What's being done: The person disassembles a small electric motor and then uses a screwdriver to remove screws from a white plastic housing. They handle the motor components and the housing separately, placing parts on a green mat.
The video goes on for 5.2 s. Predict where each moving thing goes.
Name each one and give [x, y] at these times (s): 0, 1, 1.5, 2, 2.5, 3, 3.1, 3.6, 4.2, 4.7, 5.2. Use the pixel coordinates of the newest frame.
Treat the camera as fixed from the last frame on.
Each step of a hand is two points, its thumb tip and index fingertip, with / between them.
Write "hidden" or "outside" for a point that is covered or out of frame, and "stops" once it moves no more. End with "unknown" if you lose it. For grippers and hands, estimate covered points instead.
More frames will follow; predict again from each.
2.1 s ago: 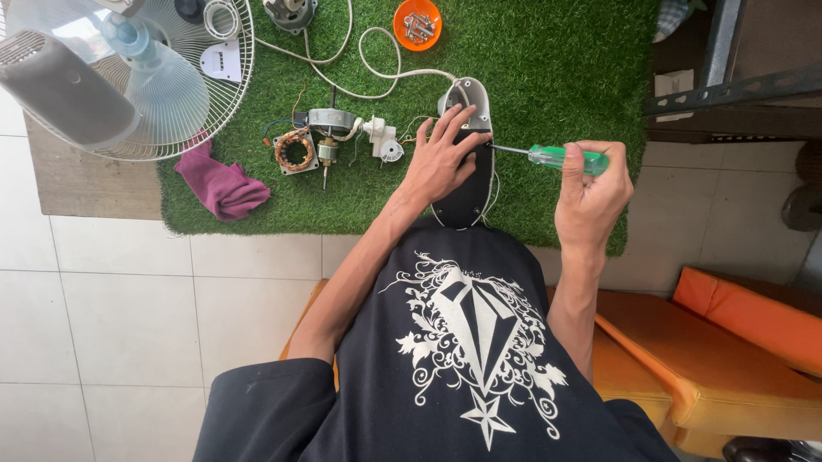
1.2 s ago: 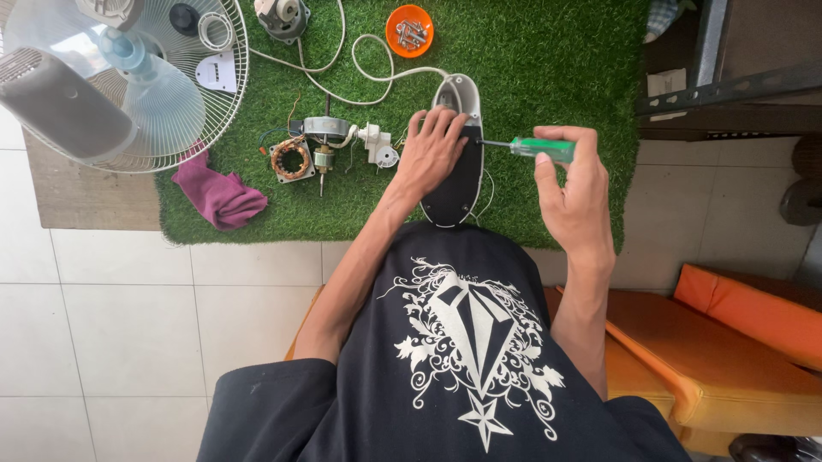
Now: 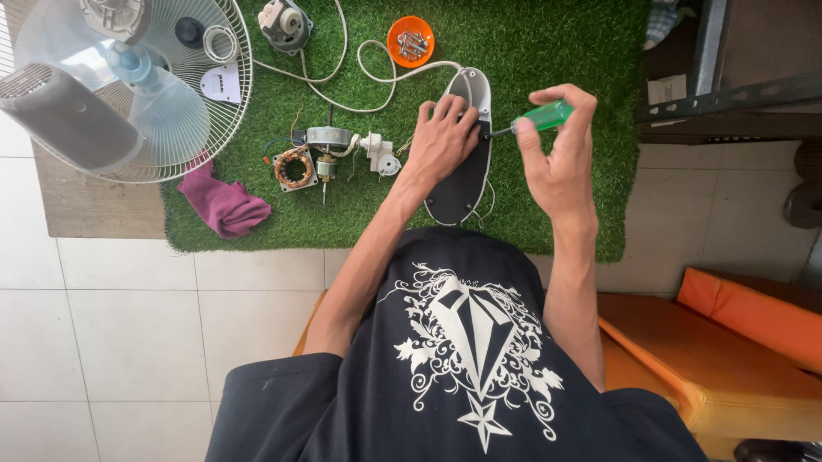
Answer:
green-handled screwdriver: [534, 121] [531, 118] [529, 114] [530, 111] [532, 109] [534, 111] [531, 110] [532, 107] [534, 113] [534, 117] [544, 107]
right hand: [517, 111]/[544, 90] [517, 106]/[540, 81] [529, 109]/[544, 74] [534, 109]/[550, 69] [516, 109]/[545, 70] [513, 111]/[542, 72] [521, 102]/[545, 61] [532, 110]/[556, 70] [508, 118]/[543, 74] [522, 108]/[540, 78] [539, 98]/[561, 60]

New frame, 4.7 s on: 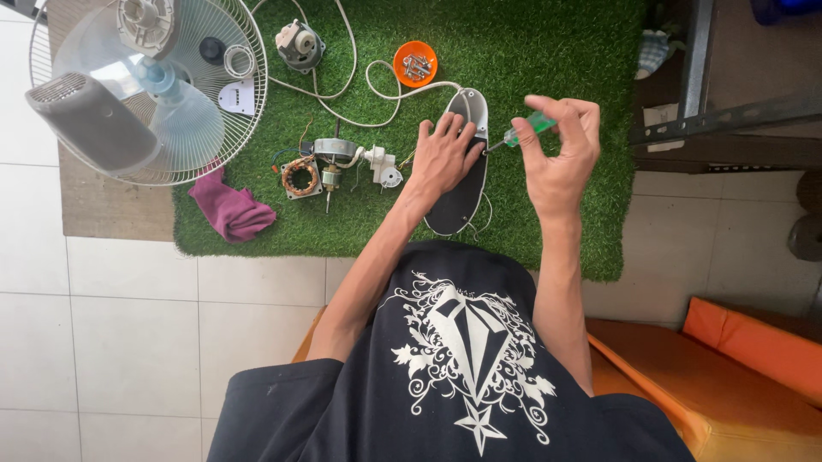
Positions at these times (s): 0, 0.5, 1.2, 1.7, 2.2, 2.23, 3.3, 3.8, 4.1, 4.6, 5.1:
green-handled screwdriver: [525, 130] [535, 120] [530, 109] [522, 102] [516, 101] [517, 98] [521, 106] [555, 111] [510, 140] [499, 141] [506, 102]
small metal screw: hidden hidden hidden hidden hidden hidden hidden [478, 135] [478, 135] [475, 131] [476, 95]
left hand: [480, 146]/[468, 132] [481, 141]/[468, 128] [478, 134]/[463, 123] [476, 132]/[461, 121] [480, 136]/[466, 124] [480, 136]/[466, 124] [477, 135]/[463, 121] [472, 132]/[458, 118] stops
right hand: [514, 120]/[531, 93] [530, 112]/[550, 77] [517, 110]/[542, 74] [510, 95]/[529, 60] [512, 96]/[534, 54] [513, 97]/[532, 54] [511, 98]/[531, 64] [551, 92]/[567, 57] [481, 141]/[491, 126] [478, 138]/[481, 127] [479, 98]/[481, 89]

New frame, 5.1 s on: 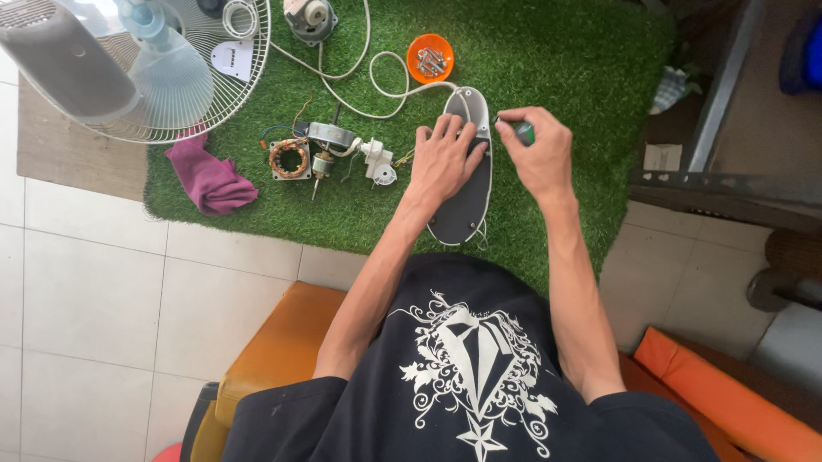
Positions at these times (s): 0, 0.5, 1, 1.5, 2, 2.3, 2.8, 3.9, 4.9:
green-handled screwdriver: [525, 133] [483, 50] [503, 42] [570, 178] [567, 249] [561, 255] [564, 254] [544, 240] [532, 228]
small metal screw: [496, 119] [460, 56] hidden hidden hidden hidden hidden hidden hidden
left hand: [483, 147]/[470, 135] [484, 140]/[471, 126] [488, 136]/[475, 124] [490, 137]/[479, 124] [502, 154]/[474, 128] stops
right hand: [499, 124]/[503, 115] [464, 56]/[466, 51] [485, 40]/[484, 30] [572, 163]/[577, 165] [587, 239]/[583, 240] [574, 244]/[575, 246] [581, 243]/[579, 247] [544, 233]/[568, 224] [536, 223]/[553, 199]

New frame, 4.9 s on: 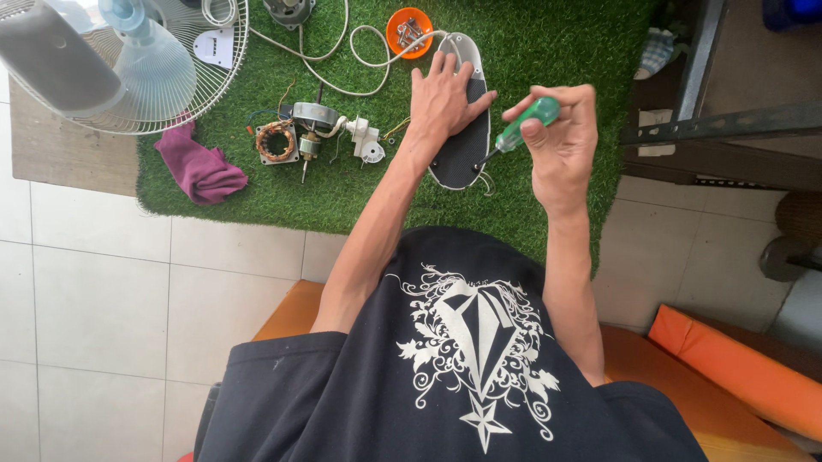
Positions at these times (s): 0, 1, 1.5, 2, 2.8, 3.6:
green-handled screwdriver: [521, 128] [537, 123] [537, 115] [535, 114] [526, 111] [536, 101]
right hand: [524, 117]/[541, 97] [532, 110]/[557, 100] [543, 113]/[552, 88] [547, 109]/[547, 82] [526, 110]/[539, 102] [555, 94]/[532, 80]

